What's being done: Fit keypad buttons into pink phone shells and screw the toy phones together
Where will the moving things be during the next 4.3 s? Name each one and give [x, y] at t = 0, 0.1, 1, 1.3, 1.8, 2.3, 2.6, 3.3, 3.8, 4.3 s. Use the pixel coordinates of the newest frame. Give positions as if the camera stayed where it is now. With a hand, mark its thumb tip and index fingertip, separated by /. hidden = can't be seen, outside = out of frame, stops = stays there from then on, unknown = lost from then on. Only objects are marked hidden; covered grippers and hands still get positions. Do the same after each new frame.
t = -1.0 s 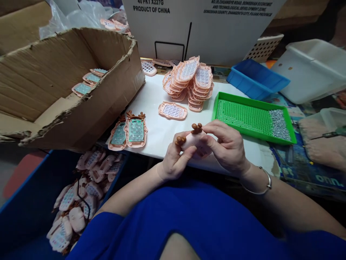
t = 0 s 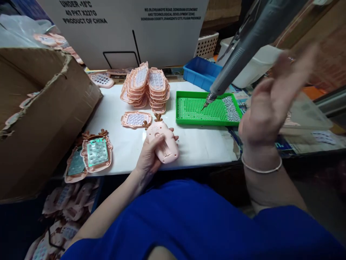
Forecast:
pink reindeer toy phone: [163, 142] [173, 143] [186, 142] stops
grey electric screwdriver: [246, 47] [252, 46] [249, 59] [251, 56] [256, 61] [238, 72] [233, 75] [249, 57] [251, 55] [222, 71]
left hand: [166, 134]/[164, 127] [180, 135]/[174, 129] [193, 134]/[186, 127] [192, 133]/[184, 127] [191, 133]/[184, 127] [191, 133]/[183, 127] [190, 134]/[182, 128] [193, 133]/[185, 127] stops
right hand: [260, 86]/[287, 41] [246, 69]/[235, 53] [222, 73]/[219, 64] [221, 71]/[215, 67] [255, 38]/[236, 54] [217, 77]/[216, 70] [199, 98]/[203, 95] [216, 75]/[223, 72] [218, 75]/[221, 73] [201, 74]/[201, 69]

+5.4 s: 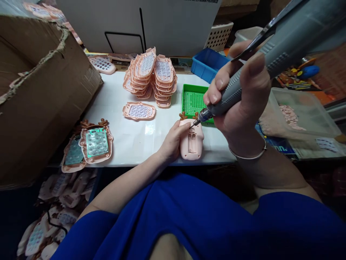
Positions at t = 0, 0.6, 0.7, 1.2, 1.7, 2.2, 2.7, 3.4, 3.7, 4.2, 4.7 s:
pink reindeer toy phone: [191, 139] [191, 140] [191, 140] [192, 141] [192, 141] [197, 165] [178, 128] [177, 127] [178, 126] [179, 127] [180, 126]
grey electric screwdriver: [273, 58] [264, 57] [263, 56] [261, 60] [313, 43] [274, 52] [275, 51] [289, 73] [278, 75] [279, 79] [279, 46]
left hand: [195, 122]/[194, 121] [180, 112]/[194, 119] [181, 111]/[195, 120] [199, 134]/[192, 126] [200, 135]/[192, 127] [204, 165]/[204, 154] [184, 127]/[177, 117] [181, 126]/[177, 117] [183, 126]/[178, 117] [186, 127]/[179, 117] [187, 127]/[179, 118]
right hand: [258, 48]/[237, 54] [252, 52]/[226, 56] [244, 57]/[227, 58] [212, 84]/[213, 79] [260, 62]/[248, 56] [235, 69]/[237, 69] [229, 73]/[233, 71] [245, 90]/[234, 80] [239, 88]/[231, 78] [219, 107]/[219, 108] [236, 63]/[241, 62]

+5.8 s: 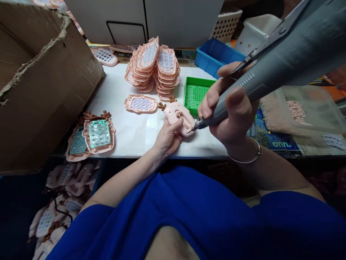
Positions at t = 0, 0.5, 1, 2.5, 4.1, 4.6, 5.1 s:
pink reindeer toy phone: [180, 118] [179, 118] [171, 116] [87, 155] [17, 220] hidden hidden
grey electric screwdriver: hidden [258, 93] [178, 90] stops
pink antlered phone shell with green circuit board: [99, 134] [99, 134] [99, 134] [99, 134] [99, 134] [91, 131] [123, 105]
left hand: [184, 118]/[179, 107] [187, 120]/[180, 104] [176, 114]/[170, 105] [101, 155]/[92, 145] [29, 199]/[20, 202] [92, 141]/[86, 132] [124, 122]/[115, 119]
right hand: [234, 82]/[224, 74] [201, 115]/[201, 111] [202, 129]/[203, 88] [126, 136]/[127, 129] [126, 124]/[123, 122] [99, 133]/[107, 118] unknown

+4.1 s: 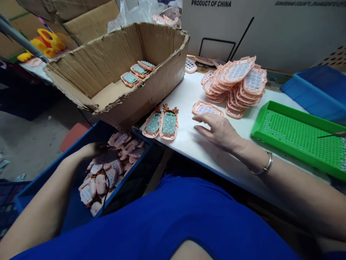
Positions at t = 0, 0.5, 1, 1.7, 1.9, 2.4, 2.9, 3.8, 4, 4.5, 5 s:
pink antlered phone shell with green circuit board: [169, 123] [168, 121] [205, 110] [209, 105] [203, 108] [204, 109] [205, 109] [222, 134] [238, 152] [246, 163] [246, 159]
left hand: [114, 148]/[109, 147] [168, 129]/[164, 120] [202, 124]/[193, 119] [231, 152]/[231, 152] [232, 153]/[231, 154] [232, 153]/[231, 154] [232, 152]/[231, 155] [221, 132]/[219, 125] [231, 151]/[234, 137] [245, 154]/[242, 145] [245, 156]/[247, 146]
right hand: [196, 126]/[192, 123] [175, 125]/[178, 114] unknown

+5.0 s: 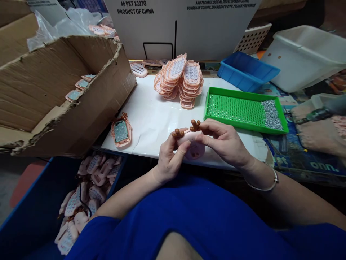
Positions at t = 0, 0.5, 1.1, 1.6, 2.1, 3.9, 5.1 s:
grey electric screwdriver: [325, 113] [325, 113] [325, 113] [325, 113] [325, 113] outside outside
pink antlered phone shell with green circuit board: [192, 144] [195, 146] [192, 148] [188, 146] [181, 135] [188, 138] [229, 145]
left hand: [188, 142]/[190, 132] [192, 142]/[191, 133] [182, 143]/[185, 134] [183, 146]/[180, 136] [170, 134]/[169, 127] [193, 129]/[189, 122] [238, 135]/[229, 130]
right hand: [192, 136]/[190, 133] [194, 136]/[194, 135] [189, 142]/[189, 137] [190, 139]/[186, 136] [190, 139]/[188, 132] outside/[334, 68] [310, 79]/[299, 76]

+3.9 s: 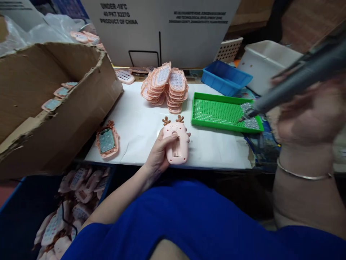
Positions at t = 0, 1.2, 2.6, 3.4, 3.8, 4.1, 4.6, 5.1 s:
grey electric screwdriver: [297, 79] [321, 73] [343, 82] [325, 72] [314, 87] [287, 86] [297, 80] [341, 74]
pink antlered phone shell with green circuit board: [176, 142] [215, 147] [217, 149] [217, 148] [216, 149] [217, 149] [216, 151] [215, 172]
left hand: [180, 134]/[177, 126] [222, 137]/[214, 132] [225, 139]/[216, 134] [220, 138]/[216, 133] [221, 142]/[216, 134] [222, 142]/[217, 133] [224, 142]/[217, 135] [224, 179]/[225, 175]
right hand: [329, 77]/[288, 78] [274, 86]/[267, 83] [296, 88]/[292, 79] [269, 90]/[274, 86] [309, 79]/[289, 72] [252, 98]/[248, 88] [239, 110]/[242, 101] [278, 91]/[285, 88]

